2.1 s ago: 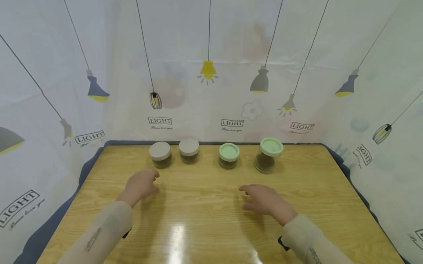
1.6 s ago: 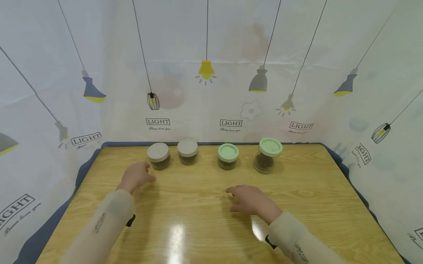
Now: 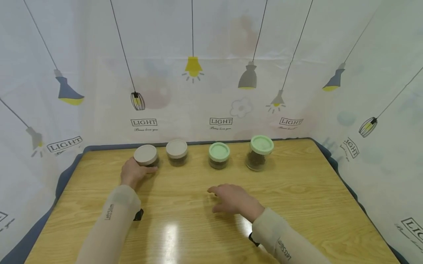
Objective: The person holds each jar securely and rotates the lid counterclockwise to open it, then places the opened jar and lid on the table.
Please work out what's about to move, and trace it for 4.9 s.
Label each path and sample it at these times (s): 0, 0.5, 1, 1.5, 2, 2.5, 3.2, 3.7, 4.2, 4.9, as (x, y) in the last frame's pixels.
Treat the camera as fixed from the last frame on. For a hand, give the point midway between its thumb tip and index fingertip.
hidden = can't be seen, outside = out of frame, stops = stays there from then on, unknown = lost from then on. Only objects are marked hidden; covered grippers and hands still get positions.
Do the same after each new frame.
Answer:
glass jar of coffee beans: (149, 164) (149, 164) (150, 167) (151, 170) (151, 177) (158, 187) (180, 196) (194, 205) (202, 209) (205, 210)
gray screw lid: (145, 154) (146, 154) (147, 157) (147, 161) (148, 167) (155, 176) (179, 185) (193, 193) (204, 198) (210, 199)
left hand: (152, 162) (152, 161) (152, 162) (153, 165) (155, 171) (160, 178) (183, 187) (197, 195) (205, 198) (213, 203)

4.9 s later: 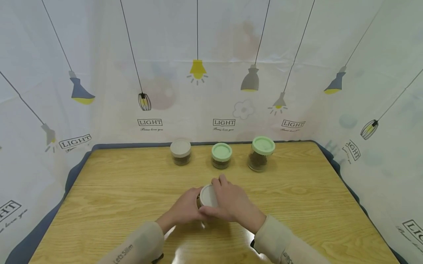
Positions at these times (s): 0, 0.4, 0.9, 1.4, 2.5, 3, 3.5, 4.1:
gray screw lid: (211, 197) (212, 198) (214, 202) (214, 204) (217, 202) stops
left hand: (214, 201) (217, 203) (218, 207) (219, 207) (222, 204) stops
right hand: (208, 193) (209, 194) (210, 199) (210, 202) (212, 197) (211, 191) (213, 199) (212, 204)

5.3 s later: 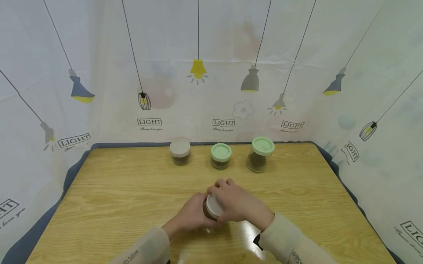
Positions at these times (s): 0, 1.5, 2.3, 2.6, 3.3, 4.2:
right hand: (213, 204) (213, 204) (212, 193) (214, 197) (214, 203) (213, 196)

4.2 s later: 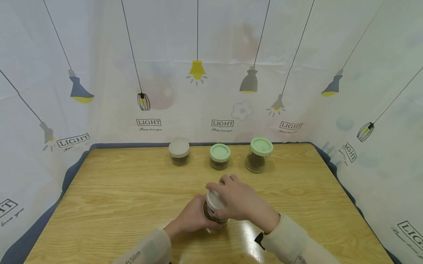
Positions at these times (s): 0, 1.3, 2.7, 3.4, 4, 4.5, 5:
glass jar of coffee beans: (214, 213) (219, 209) (221, 209) (222, 208) (223, 208) (228, 204) (242, 196)
gray screw lid: (217, 200) (251, 194) (280, 209) (281, 217) (280, 220) stops
left hand: (223, 209) (222, 204) (224, 204) (224, 204) (226, 204) (230, 201) (242, 193)
right hand: (212, 196) (247, 189) (274, 204) (276, 212) (276, 216) (278, 212) (284, 207)

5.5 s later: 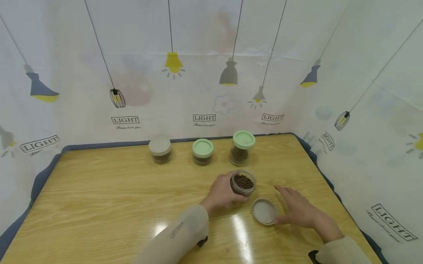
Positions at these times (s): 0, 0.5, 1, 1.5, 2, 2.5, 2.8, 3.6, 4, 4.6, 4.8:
glass jar of coffee beans: (242, 185) (250, 182) (255, 184) stops
left hand: (242, 181) (249, 180) (254, 181) (249, 183) (235, 183) (219, 185) (206, 184) (174, 177) (162, 166) (162, 156) (162, 156)

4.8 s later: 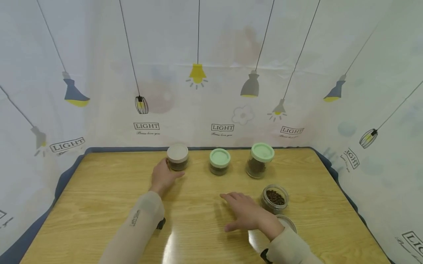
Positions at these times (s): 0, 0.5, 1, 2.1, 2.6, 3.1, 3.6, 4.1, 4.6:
glass jar with gray lid: (178, 157) (178, 157) (177, 156) (179, 155) (178, 158) (182, 161) (186, 167) (193, 176) (198, 186)
left hand: (179, 163) (179, 161) (179, 161) (181, 159) (181, 161) (184, 163) (188, 167) (195, 177) (200, 186)

